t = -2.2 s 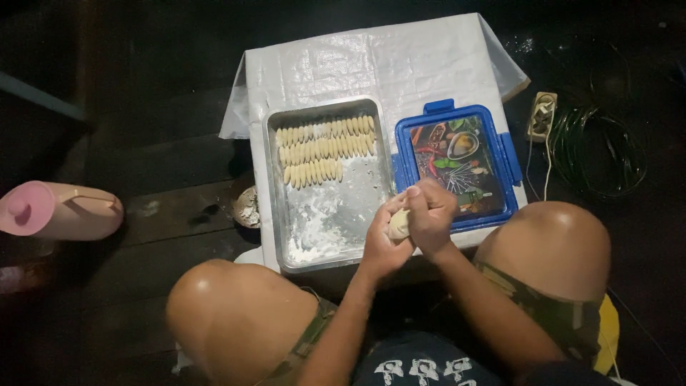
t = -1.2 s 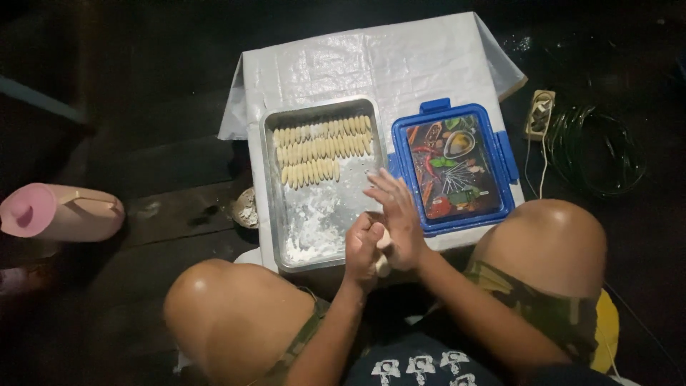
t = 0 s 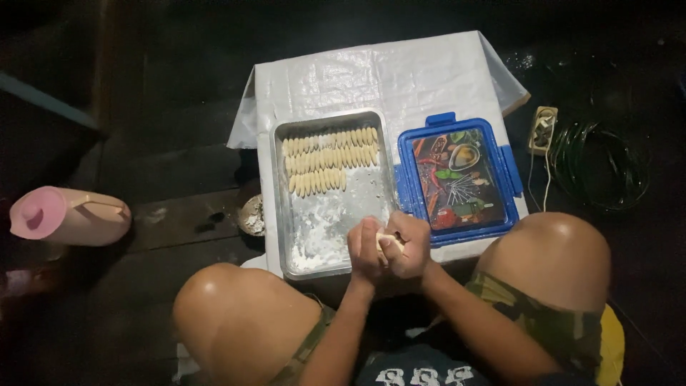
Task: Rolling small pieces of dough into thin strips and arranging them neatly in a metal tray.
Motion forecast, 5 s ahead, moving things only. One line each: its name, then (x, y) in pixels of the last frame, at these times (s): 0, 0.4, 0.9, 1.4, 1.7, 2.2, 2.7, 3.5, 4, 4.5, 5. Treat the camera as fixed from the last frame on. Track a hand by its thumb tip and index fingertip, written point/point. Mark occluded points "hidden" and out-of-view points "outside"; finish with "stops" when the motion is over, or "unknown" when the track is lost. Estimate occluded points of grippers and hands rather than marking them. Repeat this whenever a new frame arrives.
large lump of pale dough: (387, 244) (384, 247) (377, 249) (396, 249) (380, 242) (382, 246) (389, 248) (379, 234) (380, 231) (371, 225) (359, 213)
left hand: (387, 239)/(383, 231) (371, 223)/(400, 215) (362, 217)/(371, 231) (389, 217)/(396, 222) (381, 213)/(385, 218) (397, 235)/(392, 218) (395, 234)/(395, 231) (381, 212)/(376, 217) (383, 212)/(375, 218) (380, 210)/(368, 215) (375, 219)/(355, 207)
right hand: (378, 240)/(388, 243) (401, 237)/(388, 216) (353, 263)/(361, 226) (391, 221)/(390, 218) (392, 218)/(381, 206) (401, 244)/(398, 234) (405, 238)/(408, 231) (468, 168)/(466, 168) (480, 168)/(474, 155) (483, 161)/(478, 146) (456, 174)/(449, 167)

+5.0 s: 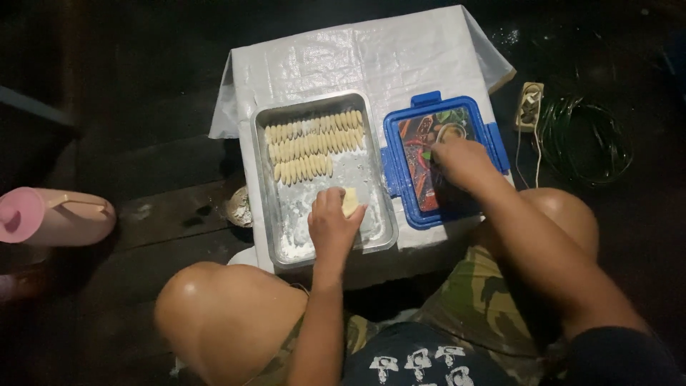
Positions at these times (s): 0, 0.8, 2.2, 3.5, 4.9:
large lump of pale dough: (348, 203) (337, 225) stops
left hand: (365, 209)/(344, 197) (359, 198)/(373, 206) (376, 238)/(385, 192) (340, 201)/(362, 181) (262, 205)/(276, 183)
right hand: (445, 160)/(437, 153) (367, 205)/(363, 197) (391, 279)/(364, 208) (373, 230)/(383, 188) (339, 155)/(342, 148)

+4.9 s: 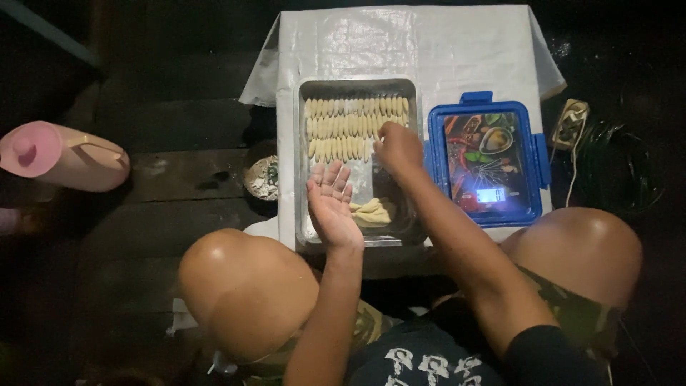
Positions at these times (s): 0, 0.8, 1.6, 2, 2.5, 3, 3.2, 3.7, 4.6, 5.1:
large lump of pale dough: (370, 213) (370, 213) (371, 214) (376, 221) (384, 233) (377, 215) (372, 217) (376, 222) (384, 226) (385, 227)
small piece of dough: hidden (368, 149) (382, 155) stops
small piece of dough: hidden hidden hidden hidden hidden (449, 178) (482, 150) (491, 164) stops
left hand: (306, 184)/(320, 163) (310, 185)/(319, 163) (325, 184)/(323, 164) (402, 231)/(390, 189) (370, 251)/(388, 214) (365, 244)/(373, 209) (357, 238)/(363, 214) (356, 222)/(363, 219) (360, 227)/(365, 224) (364, 231)/(368, 227)
right hand: (380, 145)/(384, 138) (375, 161)/(376, 156) (400, 219)/(392, 212) (390, 219)/(395, 214) (399, 239)/(404, 237) (445, 183)/(444, 179) (477, 157)/(474, 150) (508, 153)/(505, 148) (387, 232)/(391, 230) (413, 204)/(415, 213)

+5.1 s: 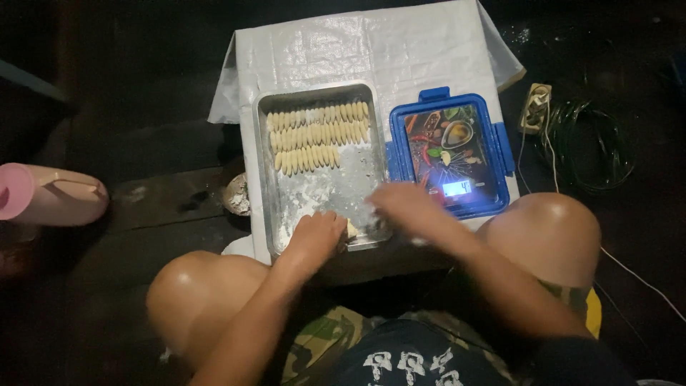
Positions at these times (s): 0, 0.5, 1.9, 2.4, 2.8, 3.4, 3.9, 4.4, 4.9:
large lump of pale dough: (347, 229) (344, 230) (329, 237) stops
left hand: (332, 236)/(336, 231) (340, 237)/(338, 221) (373, 230)/(400, 193) (391, 231)/(412, 198) (403, 241)/(426, 199) (392, 241)/(407, 199) (363, 230)/(383, 184) (409, 250)/(411, 217) (359, 221)/(387, 194)
right hand: (375, 204)/(379, 212) (439, 164)/(433, 166) (384, 305)/(377, 227) (398, 328)/(382, 245) (412, 295)/(403, 218) (422, 264)/(420, 202) (411, 262)/(415, 211) (436, 216)/(441, 178) (392, 244)/(390, 195)

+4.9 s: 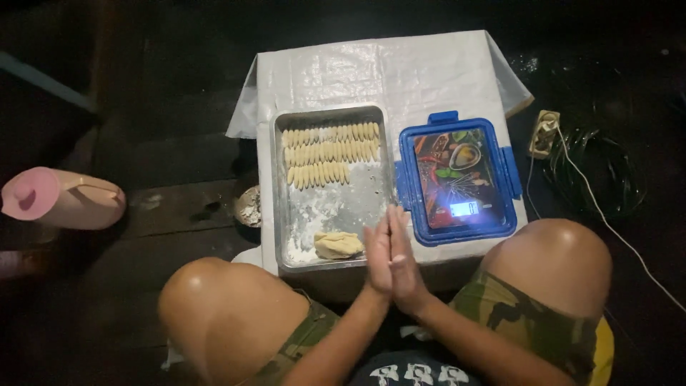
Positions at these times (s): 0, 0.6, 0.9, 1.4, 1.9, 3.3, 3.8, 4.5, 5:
large lump of pale dough: (339, 244) (339, 244) (339, 244) (339, 244) (339, 244) (339, 244) (339, 244) (330, 239) (328, 235)
small piece of dough: hidden (376, 224) (383, 208) (353, 165) (350, 166) stops
left hand: (367, 229)/(396, 204) (343, 209)/(384, 200) (317, 203)/(339, 188) (294, 200)/(312, 185) (302, 199)/(315, 186) (303, 203)/(315, 190) (290, 205)/(300, 191) (263, 210)/(269, 192) (291, 204)/(295, 187)
right hand: (399, 253)/(399, 205) (379, 234)/(381, 225) (382, 214)/(385, 206) (354, 163)/(360, 160) (362, 169)/(359, 167) (386, 184)/(387, 195) (363, 223)/(368, 230) (362, 245)/(361, 239) (352, 237)/(353, 235)

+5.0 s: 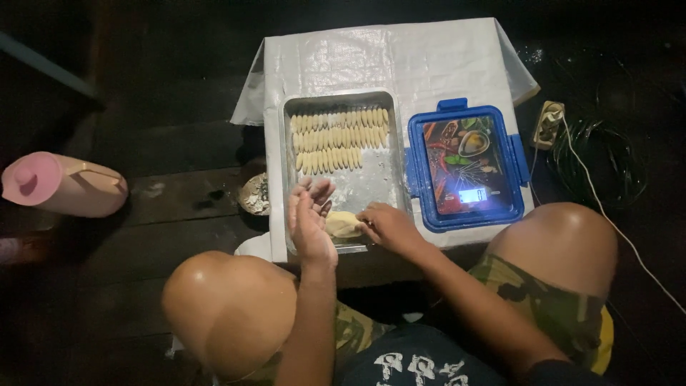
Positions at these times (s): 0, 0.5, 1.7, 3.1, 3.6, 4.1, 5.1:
large lump of pale dough: (343, 224) (344, 226) (345, 226) (350, 206) (363, 200) (357, 200) (367, 222)
small piece of dough: hidden hidden hidden hidden hidden (375, 210) (458, 159)
left hand: (305, 194)/(308, 177) (320, 192)/(321, 177) (324, 193)/(326, 179) (367, 199)/(344, 189) (392, 205)/(362, 193) (359, 195)/(352, 195) (357, 238)/(360, 221)
right hand: (362, 228)/(363, 226) (358, 233)/(355, 225) (352, 237)/(349, 224) (369, 223)/(370, 202) (379, 219)/(384, 209) (379, 218)/(383, 214) (482, 160)/(479, 155)

